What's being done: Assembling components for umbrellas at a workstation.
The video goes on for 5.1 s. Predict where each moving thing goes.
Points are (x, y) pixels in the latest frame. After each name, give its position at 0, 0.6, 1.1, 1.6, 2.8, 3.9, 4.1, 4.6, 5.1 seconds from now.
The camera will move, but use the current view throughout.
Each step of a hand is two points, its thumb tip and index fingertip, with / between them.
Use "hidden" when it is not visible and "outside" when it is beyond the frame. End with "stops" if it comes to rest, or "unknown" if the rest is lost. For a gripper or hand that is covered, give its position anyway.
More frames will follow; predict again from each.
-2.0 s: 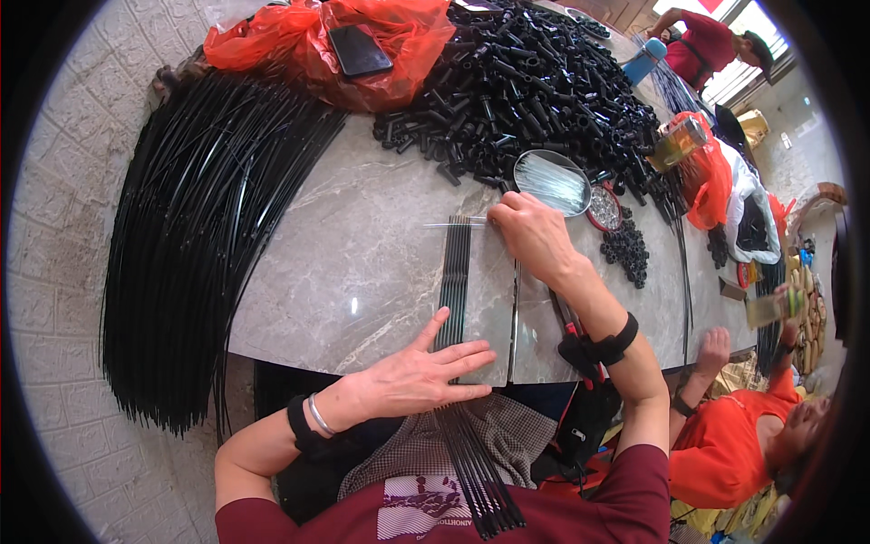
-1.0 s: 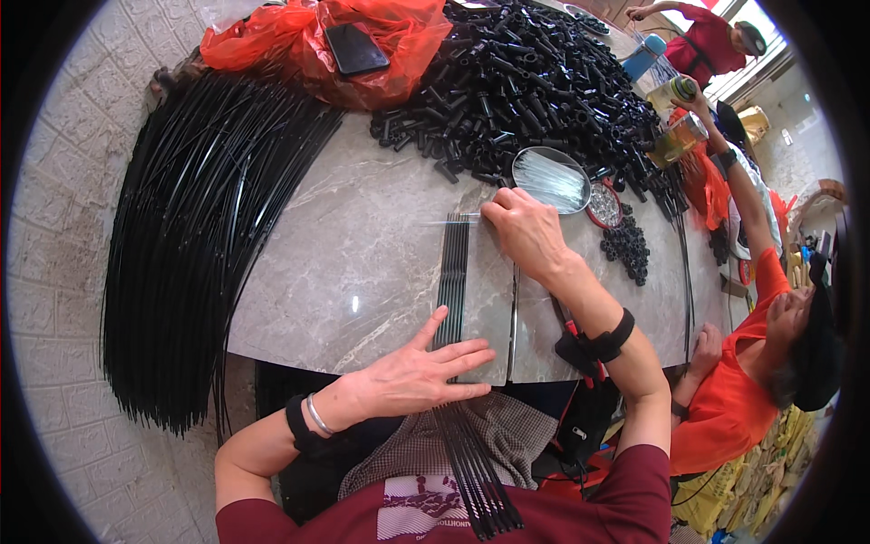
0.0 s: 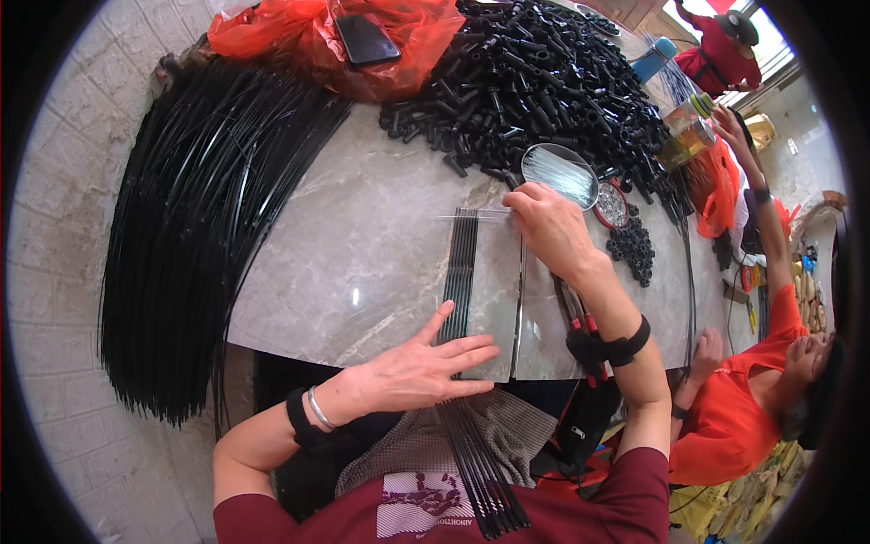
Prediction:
bundle of black umbrella ribs: (454, 351) (454, 352) (455, 352) hidden (456, 378) (461, 386) (459, 382) (472, 389) (474, 368)
thin silver wire: (487, 209) (481, 209) (469, 209) (458, 204) (480, 333) (509, 277) (508, 268) (528, 291) (503, 301)
thin silver wire: hidden hidden hidden hidden hidden hidden hidden (563, 179) (571, 433)
right hand: (519, 212)/(510, 202) (514, 215)/(513, 212) (504, 213)/(505, 212) (494, 206)/(489, 201) (469, 483)/(453, 473) (551, 183)/(548, 177) (547, 181)/(546, 177) (573, 185)/(573, 180) (603, 432)/(601, 435)

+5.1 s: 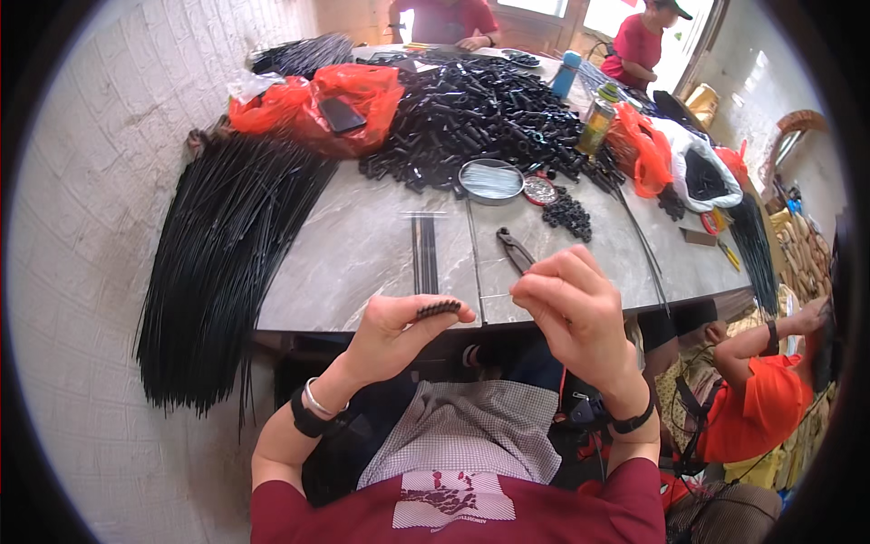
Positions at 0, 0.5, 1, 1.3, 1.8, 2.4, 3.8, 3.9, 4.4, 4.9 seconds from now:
bundle of black umbrella ribs: (427, 279) (421, 285) (420, 287) (420, 289) (421, 291) (423, 289) (446, 339) (454, 352) (527, 380) (559, 380)
thin silver wire: (423, 214) (414, 218) (413, 219) (412, 219) (412, 218) (412, 218) (418, 228) (415, 243) (420, 288) hidden
thin silver wire: (500, 295) (478, 307) (471, 314) (468, 312) (455, 313) (439, 313) (498, 412) (547, 427) (668, 473) (740, 449)
left hand: (451, 318)/(462, 309) (450, 322)/(464, 314) (452, 326)/(467, 310) (451, 327)/(465, 309) (452, 331)/(467, 306) (449, 333)/(465, 301) (456, 366)/(453, 347) (471, 369)/(466, 352) (515, 391)/(517, 357) (430, 342)/(493, 340)
right hand: (532, 296)/(521, 286) (521, 322)/(498, 301) (510, 330)/(490, 310) (503, 319)/(488, 307) (491, 313)/(481, 304) (486, 309)/(471, 299) (518, 339)/(523, 258) (500, 350)/(500, 271) (483, 376)/(462, 331) (523, 402)/(508, 373)

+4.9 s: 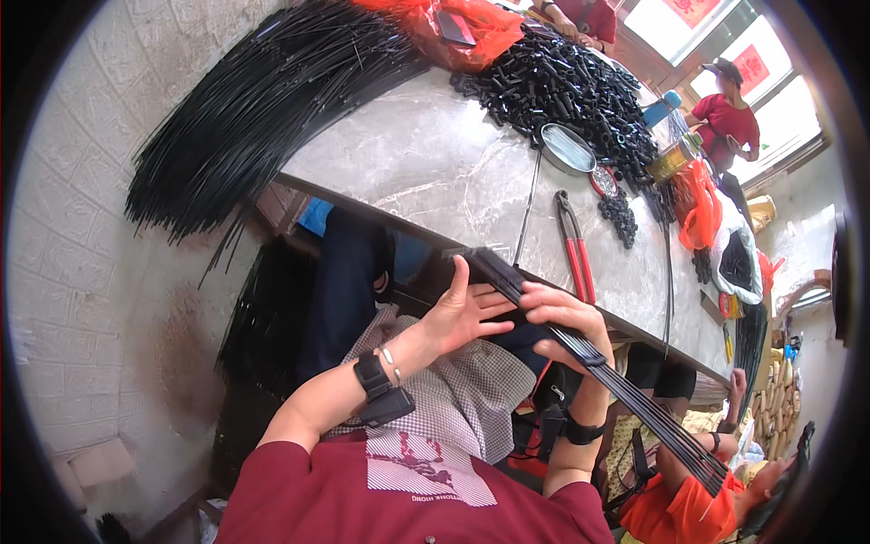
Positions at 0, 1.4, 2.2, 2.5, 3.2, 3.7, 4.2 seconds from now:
bundle of black umbrella ribs: (578, 347) (335, 259) (478, 271) (476, 268) (486, 275) (474, 294) (472, 306)
thin silver wire: hidden hidden (525, 222) (517, 216) (502, 222) (502, 215) (498, 238)
thin silver wire: (720, 487) hidden hidden hidden hidden (588, 288) (565, 358)
left hand: (457, 258)/(511, 291) (251, 129)/(277, 96) (522, 233)/(516, 192) (509, 224)/(489, 174) (516, 243)/(520, 258) (496, 228)/(503, 241) (496, 249)/(505, 264)
right hand: (532, 354)/(529, 318) (367, 316)/(388, 270) (436, 322)/(430, 319) (435, 324)/(427, 320) (579, 236)/(579, 204) (536, 239)/(513, 245) (466, 296)/(459, 288)

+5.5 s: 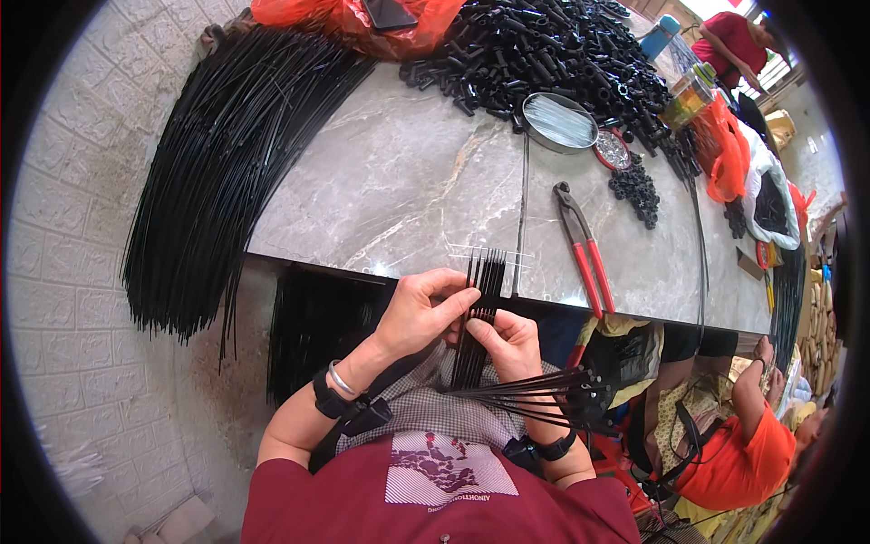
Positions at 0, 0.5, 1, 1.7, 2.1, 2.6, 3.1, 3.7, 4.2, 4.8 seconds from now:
thin silver wire: (498, 252) (495, 251) (489, 256) (488, 258) (486, 254) (482, 256) (470, 259) stops
black plastic umbrella runner: hidden hidden hidden (458, 118) (450, 214) (442, 238) (445, 249) (448, 254) stops
left hand: (472, 294)/(473, 292) (470, 294)/(475, 294) (438, 144)/(432, 142) (451, 124)/(458, 115) (445, 216)/(460, 213) (437, 243)/(451, 237) (441, 251)/(458, 252) (446, 258)/(459, 260) (443, 256)/(457, 259) (450, 281)/(464, 266)
right hand: (471, 323)/(459, 315) (471, 321)/(459, 312) (469, 324)/(461, 324) (471, 328)/(461, 328) (473, 325)/(463, 326) (466, 329)/(458, 331) (461, 332)/(453, 334) stops

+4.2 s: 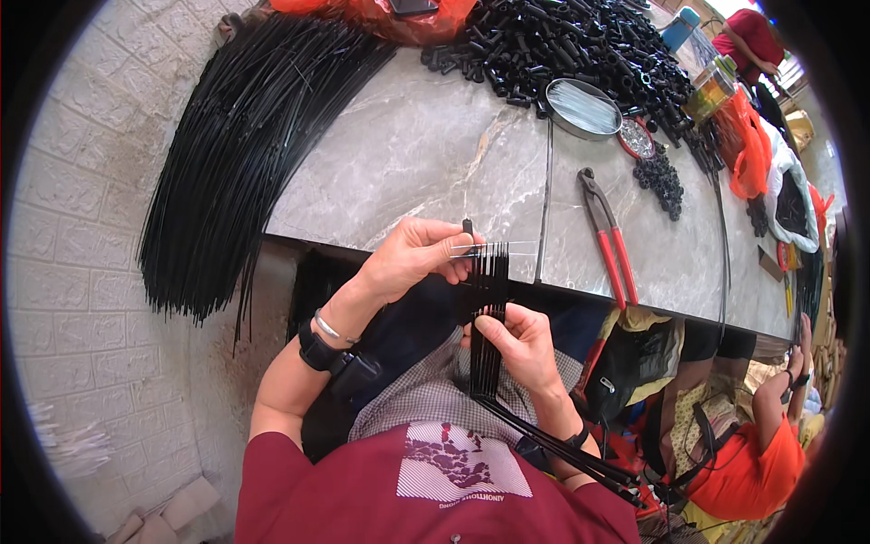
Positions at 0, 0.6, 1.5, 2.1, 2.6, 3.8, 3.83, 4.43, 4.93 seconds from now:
bundle of black umbrella ribs: (485, 351) (487, 353) (482, 363) (481, 368) (482, 376) (498, 329) (498, 328) (476, 322) (455, 317)
thin silver wire: (492, 243) (491, 249) (492, 258) (475, 267) (480, 271) (546, 290) (548, 284) (537, 266) (506, 257)
black plastic umbrella runner: (469, 235) (472, 241) (471, 249) (470, 255) (471, 261) (528, 277) (529, 274) (506, 251) (474, 243)
left hand: (466, 239)/(480, 243) (473, 264)/(487, 250) (469, 272)/(481, 247) (463, 277)/(475, 255) (462, 284)/(479, 262) (525, 296)/(538, 279) (529, 288)/(543, 269) (470, 241)/(480, 229) (475, 288)/(479, 237)
right hand: (482, 319)/(473, 320) (480, 322)/(472, 324) (474, 330)/(468, 332) (478, 317)/(474, 304) (479, 315)/(471, 317) (509, 331)/(498, 306) (514, 327)/(502, 302) (488, 305)/(479, 279) (465, 301)/(457, 275)

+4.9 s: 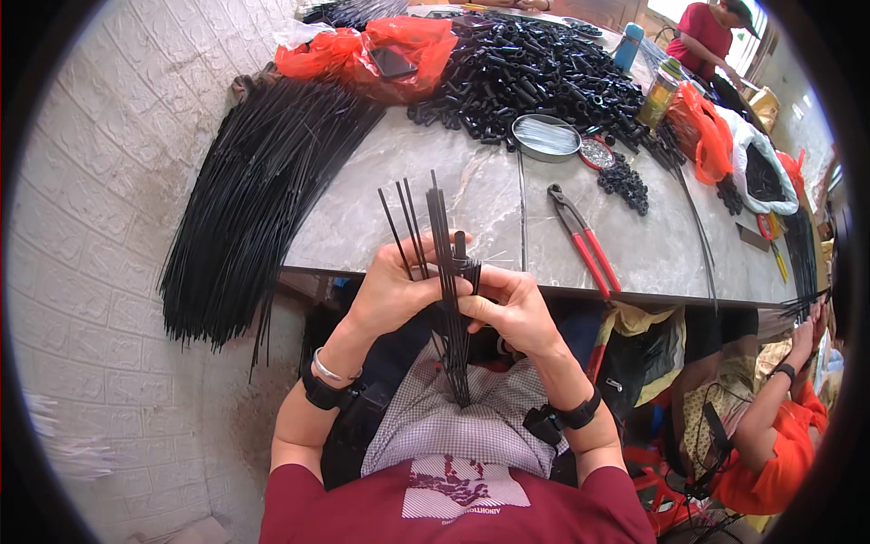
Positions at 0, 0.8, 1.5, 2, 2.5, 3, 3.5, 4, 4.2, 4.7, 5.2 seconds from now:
thin silver wire: (489, 258) (471, 265) (466, 274) (463, 267) (457, 261) (459, 268) (459, 276) (460, 279) (460, 278) stops
black plastic umbrella runner: (461, 250) (444, 260) (441, 264) (443, 255) (440, 245) (441, 249) (442, 258) (439, 265) (439, 267) (435, 254) (436, 260)
left hand: (465, 285)/(464, 243) (451, 290)/(448, 267) (452, 297)/(452, 272) (450, 284)/(448, 242) (440, 273)/(439, 235) (443, 278)/(443, 239) (441, 285)/(442, 246) (440, 291)/(443, 256) (436, 292)/(441, 255) (433, 280)/(442, 241) (431, 281)/(440, 251)
right hand: (460, 302)/(451, 283) (448, 310)/(445, 297) (451, 308)/(452, 302) (454, 296)/(453, 289) (449, 290)/(455, 286) (452, 294)/(452, 282) (454, 302)/(453, 293) (453, 301)/(450, 293) (452, 301)/(451, 294) (452, 294)/(447, 284) (451, 295)/(453, 289)

